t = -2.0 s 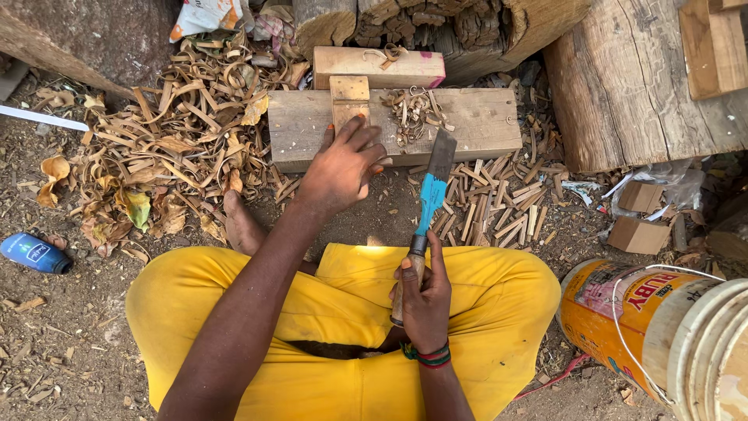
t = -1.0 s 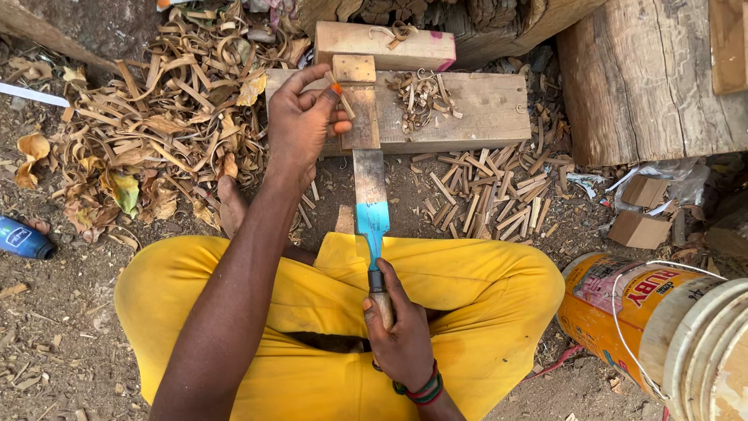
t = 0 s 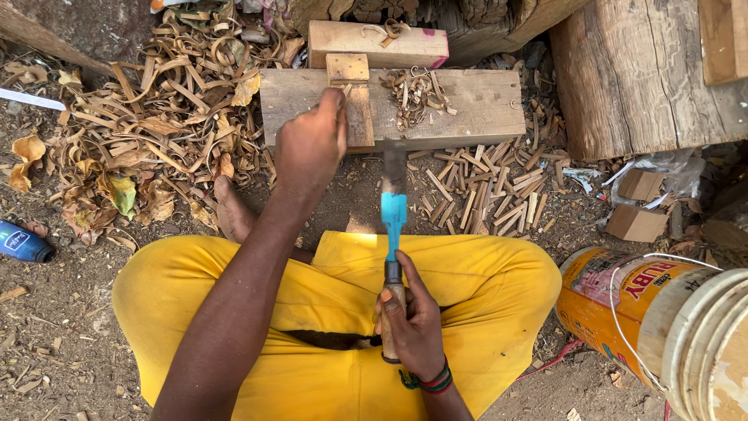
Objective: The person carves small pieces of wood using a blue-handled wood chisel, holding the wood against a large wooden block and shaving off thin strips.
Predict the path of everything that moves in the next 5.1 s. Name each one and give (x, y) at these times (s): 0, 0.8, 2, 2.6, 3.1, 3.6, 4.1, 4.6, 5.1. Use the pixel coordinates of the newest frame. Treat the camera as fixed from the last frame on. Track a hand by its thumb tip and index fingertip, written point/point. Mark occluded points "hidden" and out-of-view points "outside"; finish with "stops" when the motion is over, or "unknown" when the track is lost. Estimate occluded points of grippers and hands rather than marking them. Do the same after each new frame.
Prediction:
blue wood chisel: (394, 243) (396, 235) (380, 223) (372, 204) (364, 183) (392, 199) (375, 219) (365, 198) (364, 173)
left hand: (334, 115)/(334, 106) (347, 127)/(341, 113) (330, 129)/(348, 100) (338, 137)/(348, 108) (365, 148)/(358, 143) (319, 118)/(331, 92) (324, 126)/(333, 116) (363, 158)/(358, 142) (368, 142)/(364, 150)
right hand: (384, 294)/(398, 254) (384, 286)/(399, 249) (382, 277)/(390, 240) (369, 259)/(379, 216) (358, 237)/(373, 196) (386, 251)/(397, 216) (378, 279)/(386, 240) (361, 253)/(369, 212) (357, 232)/(370, 191)

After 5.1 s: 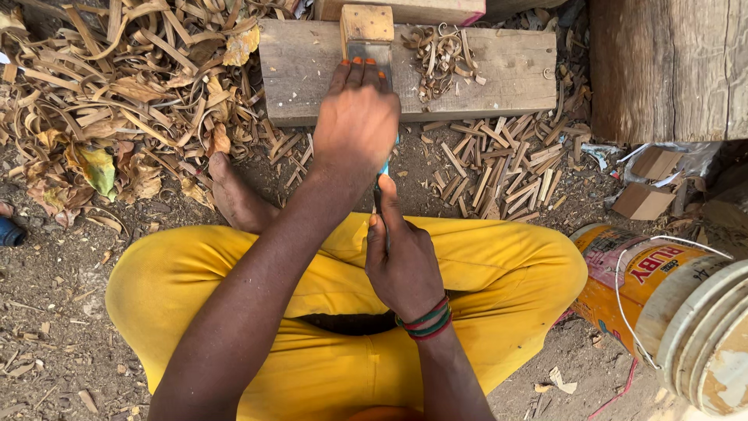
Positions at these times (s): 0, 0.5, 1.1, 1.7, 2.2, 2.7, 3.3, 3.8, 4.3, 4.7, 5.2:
blue wood chisel: (379, 152) (412, 177) (411, 198) (411, 200) (405, 201) (399, 195) (384, 169) (415, 171) (403, 203) (400, 190) (388, 172)
left hand: (382, 114)/(376, 123) (359, 96)/(370, 72) (352, 104)/(363, 76) (356, 96)/(367, 74) (340, 113)/(365, 72) (344, 102)/(367, 71) (379, 131)/(375, 123) (325, 88)/(346, 55) (342, 94)/(365, 69) (358, 111)/(370, 100) (378, 128)/(372, 129)
right hand: (372, 222)/(388, 175) (404, 236)/(418, 197) (403, 260)/(421, 217) (405, 265)/(421, 224) (404, 266)/(417, 224) (398, 264)/(410, 217) (377, 234)/(393, 183) (400, 234)/(417, 193) (403, 269)/(414, 227) (396, 252)/(410, 204) (379, 234)/(394, 188)

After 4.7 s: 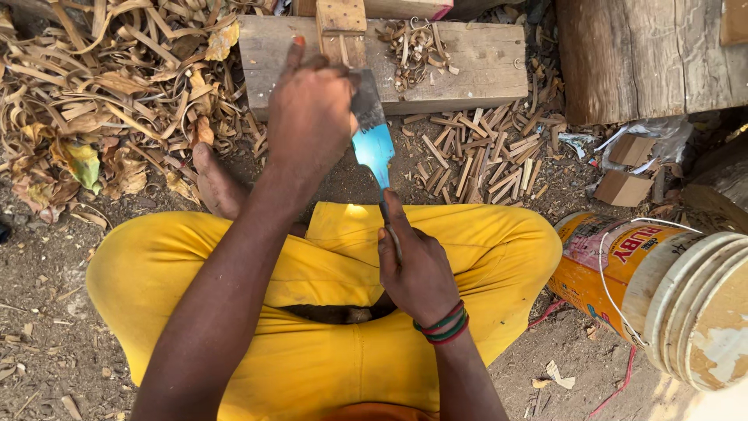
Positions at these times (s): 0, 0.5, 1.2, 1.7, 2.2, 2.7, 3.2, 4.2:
blue wood chisel: (381, 173) (369, 157) (420, 181) (407, 189) (438, 194) (445, 185) (439, 190) (446, 186)
thin pale wood stick: (345, 56) (345, 56) (330, 52) (320, 49) (345, 62) hidden hidden hidden
left hand: (338, 100)/(350, 89) (358, 116)/(353, 117) (335, 88)/(362, 70) (319, 43)/(314, 18) (352, 61)/(336, 28) (315, 155)/(288, 141) (275, 136)/(254, 138) (260, 145)/(250, 144)
right hand: (380, 234)/(391, 187) (363, 218)/(376, 172) (411, 234)/(423, 195) (401, 242)/(414, 205) (443, 250)/(429, 208) (443, 236)/(435, 202) stops

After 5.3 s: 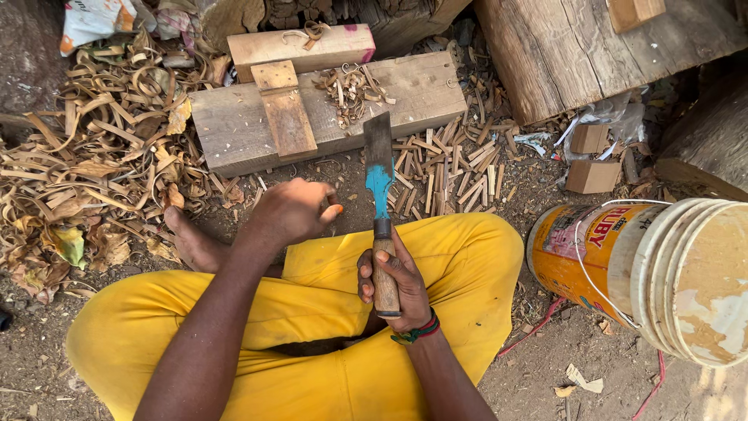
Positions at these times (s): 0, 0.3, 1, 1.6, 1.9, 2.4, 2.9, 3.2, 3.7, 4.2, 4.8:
blue wood chisel: (381, 207) (378, 207) (528, 221) (510, 204) (501, 205) (387, 206) (378, 206) (367, 207) (349, 217) (344, 216) (341, 218)
flat light-brown wood stick: hidden hidden hidden (421, 156) (362, 158) (259, 118) (273, 122) (275, 118) (273, 117) stops
left hand: (338, 213)/(330, 199) (356, 215)/(363, 207) (406, 186)/(407, 184) (423, 163)/(429, 153) (360, 146)/(368, 132) (276, 122)/(260, 100) (261, 111)/(256, 99) (278, 146)/(277, 126) (275, 139)/(278, 118) (265, 143)/(274, 123) (262, 144)/(273, 124)
right hand: (384, 252)/(378, 219) (382, 253)/(375, 221) (505, 301)/(504, 234) (509, 278)/(494, 217) (487, 270)/(486, 217) (381, 262)/(384, 217) (374, 262)/(378, 217) (364, 268)/(372, 214) (347, 275)/(360, 223) (346, 277)/(357, 223) (344, 279)/(354, 224)

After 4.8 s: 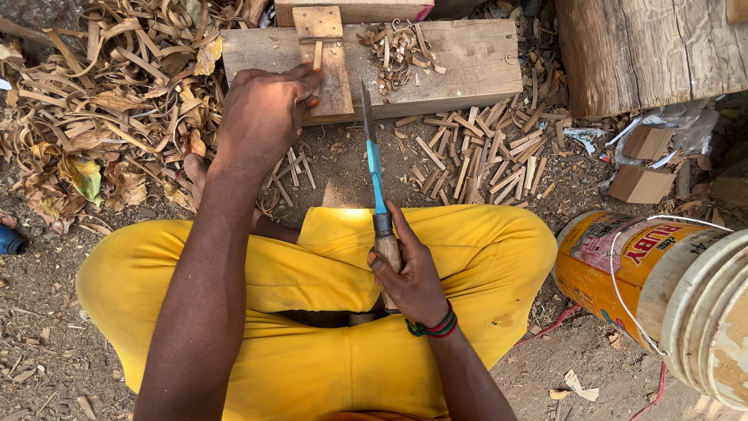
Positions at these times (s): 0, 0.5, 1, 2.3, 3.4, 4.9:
left hand: (303, 99)/(318, 78) (321, 98)/(328, 76) (326, 97)/(324, 83) (317, 66)/(320, 54) (330, 71)/(314, 61) (311, 116)/(330, 80)

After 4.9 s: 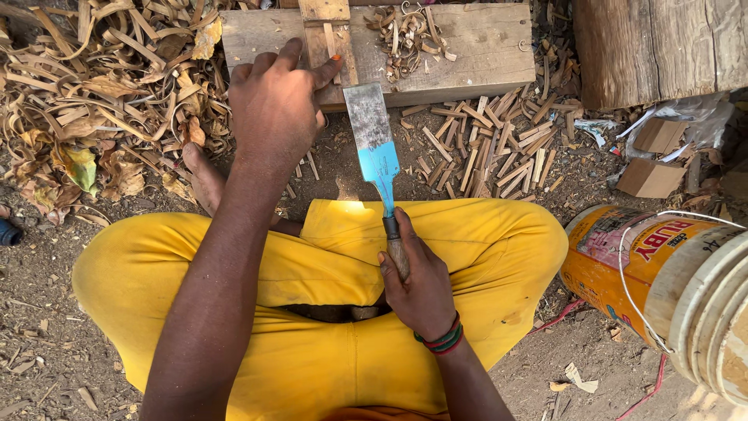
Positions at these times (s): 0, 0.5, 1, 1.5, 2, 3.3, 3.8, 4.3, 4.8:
blue wood chisel: (385, 192) (369, 188) (365, 189) (356, 186) (346, 137) (367, 177) (357, 151) (362, 145) (414, 185)
left hand: (313, 102)/(334, 65) (319, 101)/(334, 58) (316, 97)/(333, 57) (354, 145)/(349, 120) (354, 100)/(347, 61) (353, 131)/(354, 115) (352, 106)/(348, 89) (316, 88)/(335, 54) (336, 93)/(353, 63)
right hand: (381, 255)/(400, 206) (372, 253)/(379, 208) (369, 252)/(375, 209) (357, 245)/(367, 205) (342, 199)/(356, 159) (365, 241)/(373, 199) (347, 212)/(362, 166) (354, 199)/(372, 159) (401, 240)/(420, 203)

